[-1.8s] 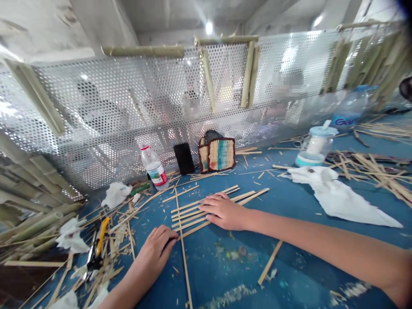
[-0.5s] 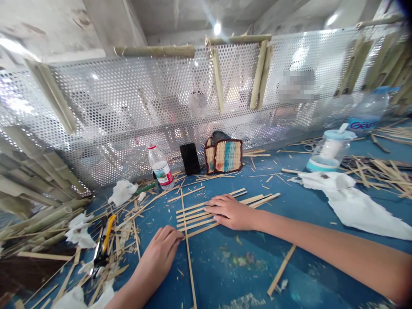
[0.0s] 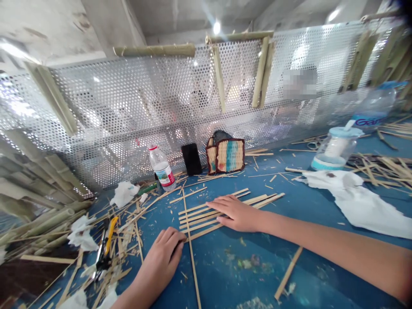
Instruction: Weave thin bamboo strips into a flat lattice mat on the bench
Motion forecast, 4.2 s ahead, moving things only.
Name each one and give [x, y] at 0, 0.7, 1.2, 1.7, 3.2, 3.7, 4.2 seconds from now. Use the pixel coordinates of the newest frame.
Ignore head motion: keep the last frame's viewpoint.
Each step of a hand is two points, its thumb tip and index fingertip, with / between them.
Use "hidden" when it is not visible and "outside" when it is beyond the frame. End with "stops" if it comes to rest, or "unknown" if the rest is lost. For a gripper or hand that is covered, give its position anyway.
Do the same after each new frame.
left hand: [182, 241]/[187, 242] [183, 240]/[187, 241] [184, 239]/[187, 240] [183, 238]/[188, 239] [184, 244]/[186, 238] [186, 245]/[185, 239] [181, 237]/[179, 226]
right hand: [217, 219]/[205, 204] [216, 218]/[204, 205] [217, 217]/[205, 205] [217, 218]/[205, 205] [281, 191]/[284, 195] [282, 196]/[287, 201] [281, 194]/[278, 194]

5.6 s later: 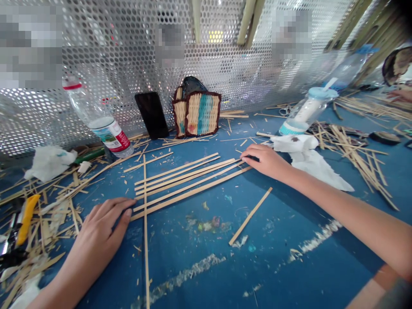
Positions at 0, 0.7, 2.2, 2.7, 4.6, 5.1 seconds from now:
wide bamboo strip with marked tip: hidden hidden hidden hidden [369, 153] [386, 150]
left hand: [133, 213]/[137, 201] [134, 214]/[139, 199] [137, 210]/[143, 191] [138, 210]/[144, 191] [135, 218]/[138, 198] [136, 218]/[136, 195]
right hand: [244, 158]/[241, 161] [240, 156]/[240, 158] [219, 178]/[208, 164] [220, 177]/[209, 165] [368, 156]/[368, 160] [382, 151]/[376, 154]

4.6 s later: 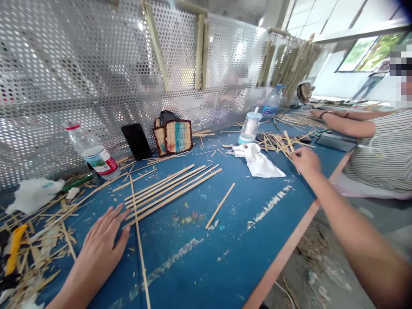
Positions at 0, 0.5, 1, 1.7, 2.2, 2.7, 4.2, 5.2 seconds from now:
wide bamboo strip with marked tip: [292, 151] [298, 148] [301, 141] [150, 135] [145, 139] [138, 140] [176, 218] [172, 225]
thin bamboo scraps: hidden [295, 150] [297, 132] [142, 119] [150, 133] [213, 110] hidden hidden
left hand: [128, 227]/[130, 211] [129, 227]/[128, 208] [121, 225]/[123, 206] [154, 136]/[156, 138] [146, 136]/[145, 144] [135, 136]/[136, 139] [126, 229]/[128, 232] [126, 227]/[130, 213]
right hand: [291, 153]/[293, 155] [295, 149]/[295, 151] [293, 132]/[300, 119] [150, 142]/[151, 138] [151, 146]/[155, 145] [215, 121]/[213, 119] [147, 181]/[151, 184] [139, 188]/[143, 193]

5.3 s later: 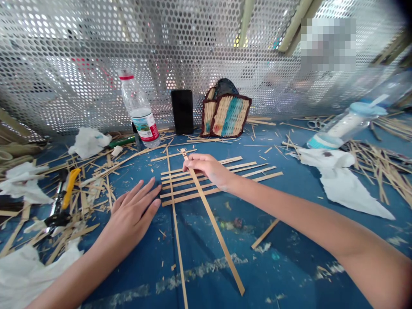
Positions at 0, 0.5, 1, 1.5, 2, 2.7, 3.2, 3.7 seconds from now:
wide bamboo strip with marked tip: [213, 221] [211, 206] [215, 219] [213, 223] [215, 227] [216, 230] [215, 226] [239, 199]
left hand: [157, 200]/[162, 186] [170, 223]/[175, 200] [168, 237]/[167, 243] [177, 247]/[187, 211] [179, 251]/[187, 211] [165, 201]/[165, 179] [149, 202]/[153, 184] [163, 229]/[174, 202]
right hand: [184, 163]/[186, 171] [189, 146]/[194, 156] [187, 160]/[189, 171] [182, 168]/[185, 177] [182, 170]/[193, 179] [180, 171]/[189, 181] [180, 174]/[180, 181] [201, 144]/[204, 158]

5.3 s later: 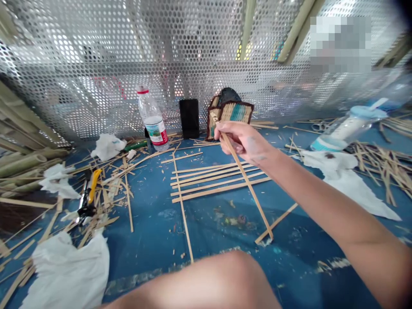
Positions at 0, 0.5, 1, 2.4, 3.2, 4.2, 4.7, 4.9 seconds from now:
wide bamboo strip with marked tip: [248, 183] [227, 191] [289, 165] [314, 174] [304, 174] [303, 157] [267, 159] [254, 163]
right hand: [218, 127]/[219, 139] [213, 133]/[213, 144] [245, 123]/[247, 131] [279, 141]/[286, 143] [283, 146]/[290, 147] [320, 117]/[319, 120] [290, 121]/[289, 124] [275, 127]/[277, 130]

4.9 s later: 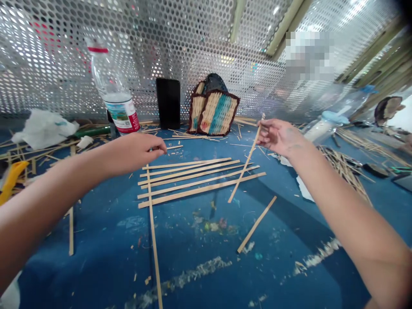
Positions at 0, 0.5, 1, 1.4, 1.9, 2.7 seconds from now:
wide bamboo strip with marked tip: [248, 160] [246, 161] [277, 170] [277, 184] stops
left hand: [162, 152]/[163, 155] [143, 167]/[142, 168] [146, 160]/[141, 157] [135, 172]/[136, 169] [138, 171]/[135, 170] [142, 172]/[136, 171]
right hand: [259, 123]/[261, 126] [253, 128]/[255, 130] [256, 136]/[259, 138] [244, 148]/[241, 146] [232, 153]/[224, 157] [225, 159]/[227, 161]

